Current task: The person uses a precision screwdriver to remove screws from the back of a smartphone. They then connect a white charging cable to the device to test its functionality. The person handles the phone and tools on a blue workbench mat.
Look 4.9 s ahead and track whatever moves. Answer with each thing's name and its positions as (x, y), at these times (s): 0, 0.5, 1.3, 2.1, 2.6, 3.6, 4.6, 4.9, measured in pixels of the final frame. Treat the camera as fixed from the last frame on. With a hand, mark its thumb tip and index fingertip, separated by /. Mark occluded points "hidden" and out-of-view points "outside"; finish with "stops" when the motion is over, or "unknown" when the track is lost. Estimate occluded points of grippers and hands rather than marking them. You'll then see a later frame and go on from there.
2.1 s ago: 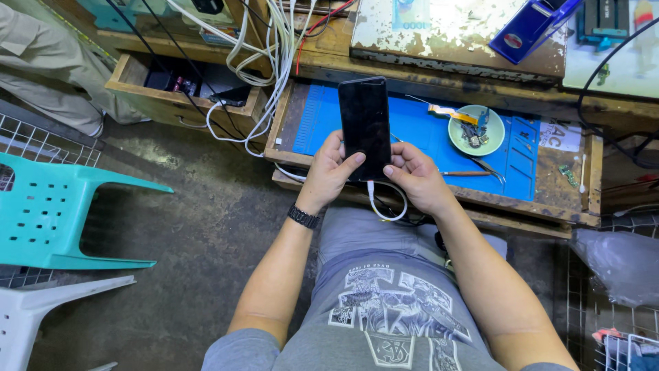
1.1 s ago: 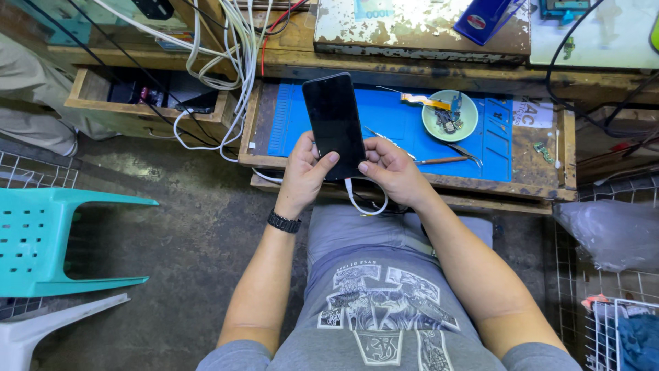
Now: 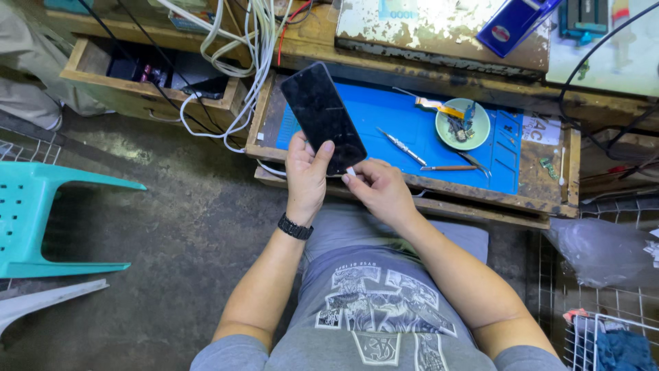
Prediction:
black smartphone: (322, 117) (325, 116) (323, 119) (181, 170) (147, 151) (170, 181) (224, 179) (229, 181)
white charging cable: (351, 175) (353, 173) (351, 176) (278, 236) (260, 197) (233, 231) (291, 218) (292, 219)
left hand: (329, 144)/(321, 129) (331, 140)/(323, 127) (327, 141)/(319, 129) (177, 195)/(178, 174) (151, 184)/(163, 162) (165, 204)/(177, 181) (220, 196)/(220, 177) (225, 197)/(225, 177)
right hand: (343, 177)/(351, 176) (344, 176)/(352, 175) (343, 186)/(348, 180) (296, 255)/(280, 249) (291, 220)/(261, 216) (251, 110)/(247, 103) (266, 97)/(281, 69) (268, 87)/(279, 65)

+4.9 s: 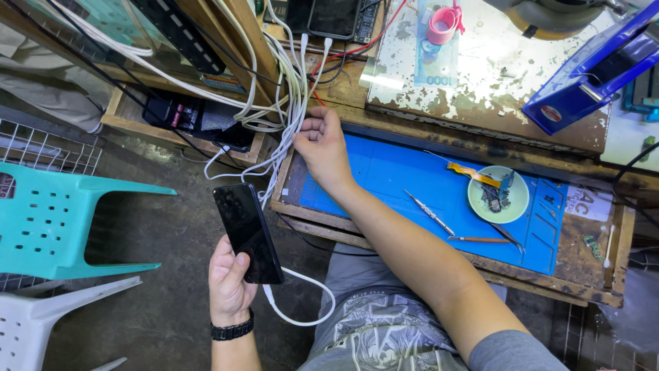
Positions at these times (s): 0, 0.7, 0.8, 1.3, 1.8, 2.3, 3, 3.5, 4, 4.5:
black smartphone: (248, 234) (250, 232) (249, 233) (233, 242) (220, 246) (209, 255) (193, 257) (196, 260) (197, 257) (199, 253)
white charging cable: (309, 279) (311, 280) (310, 279) (287, 286) (282, 278) (272, 296) (255, 302) (259, 303) (259, 299) (262, 296)
tangled bundle of white cables: (293, 113) (291, 113) (291, 113) (287, 113) (292, 116) (292, 118) (286, 118) (285, 120) stops
left hand: (243, 253)/(244, 228) (244, 254)/(246, 228) (244, 253)/(245, 227) (226, 265)/(234, 235) (217, 269)/(217, 241) (204, 277)/(206, 250) (186, 282)/(196, 251) (188, 284)/(198, 252) (189, 281)/(198, 249) (192, 279)/(200, 246)
right hand: (295, 134)/(308, 110) (292, 133)/(301, 122) (290, 133)/(298, 124) (279, 129)/(287, 128) (291, 131)/(292, 129) (297, 129)/(295, 126) (292, 134)/(290, 115) (283, 140)/(288, 115) (284, 141)/(287, 115) (284, 155)/(285, 111)

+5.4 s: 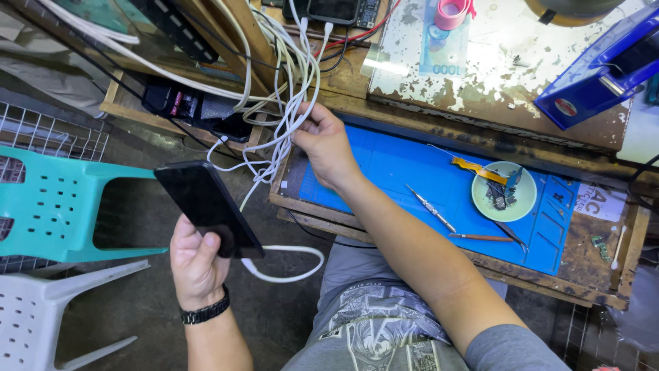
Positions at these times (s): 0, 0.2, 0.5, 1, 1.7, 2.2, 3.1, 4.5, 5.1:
black smartphone: (209, 209) (222, 172) (247, 142) (281, 134) (305, 147) (314, 150) (314, 161) (325, 181) (242, 216)
white charging cable: (293, 248) (310, 208) (324, 192) (331, 200) (337, 213) (345, 216) (349, 231) (358, 244) (313, 225)
tangled bundle of white cables: (292, 108) (290, 107) (291, 106) (296, 68) (274, 159) stops
left hand: (213, 234)/(207, 203) (228, 198)/(220, 160) (242, 159)/(251, 133) (268, 147)/(274, 125) (292, 154)/(300, 135) (300, 157)/(309, 136) (301, 171)/(306, 140) (313, 194)/(311, 161) (247, 232)/(245, 223)
right hand: (291, 132)/(291, 107) (291, 128)/(294, 107) (293, 126)/(295, 107) (293, 122)/(297, 106) (310, 68)/(306, 50) (302, 53)/(292, 12) (280, 67)/(261, 52) outside outside

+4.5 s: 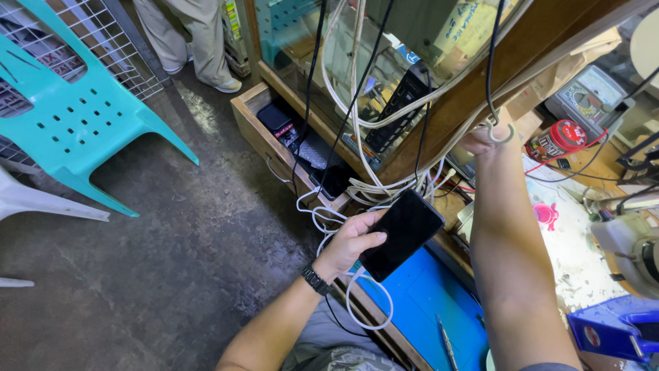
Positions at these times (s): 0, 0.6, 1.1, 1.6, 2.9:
black smartphone: (401, 234) (323, 210) (298, 201) (294, 208) (301, 210)
white charging cable: (387, 301) (376, 261) (358, 246) (347, 246) (346, 248)
left hand: (385, 237)/(398, 211) (318, 225)/(320, 216) (295, 216)/(296, 207) (289, 223)/(289, 213) (297, 227)/(297, 215)
right hand: (473, 80)/(459, 81) (461, 45)/(450, 46) (440, 51)/(430, 52) (435, 59)/(426, 60) (429, 47)/(422, 46)

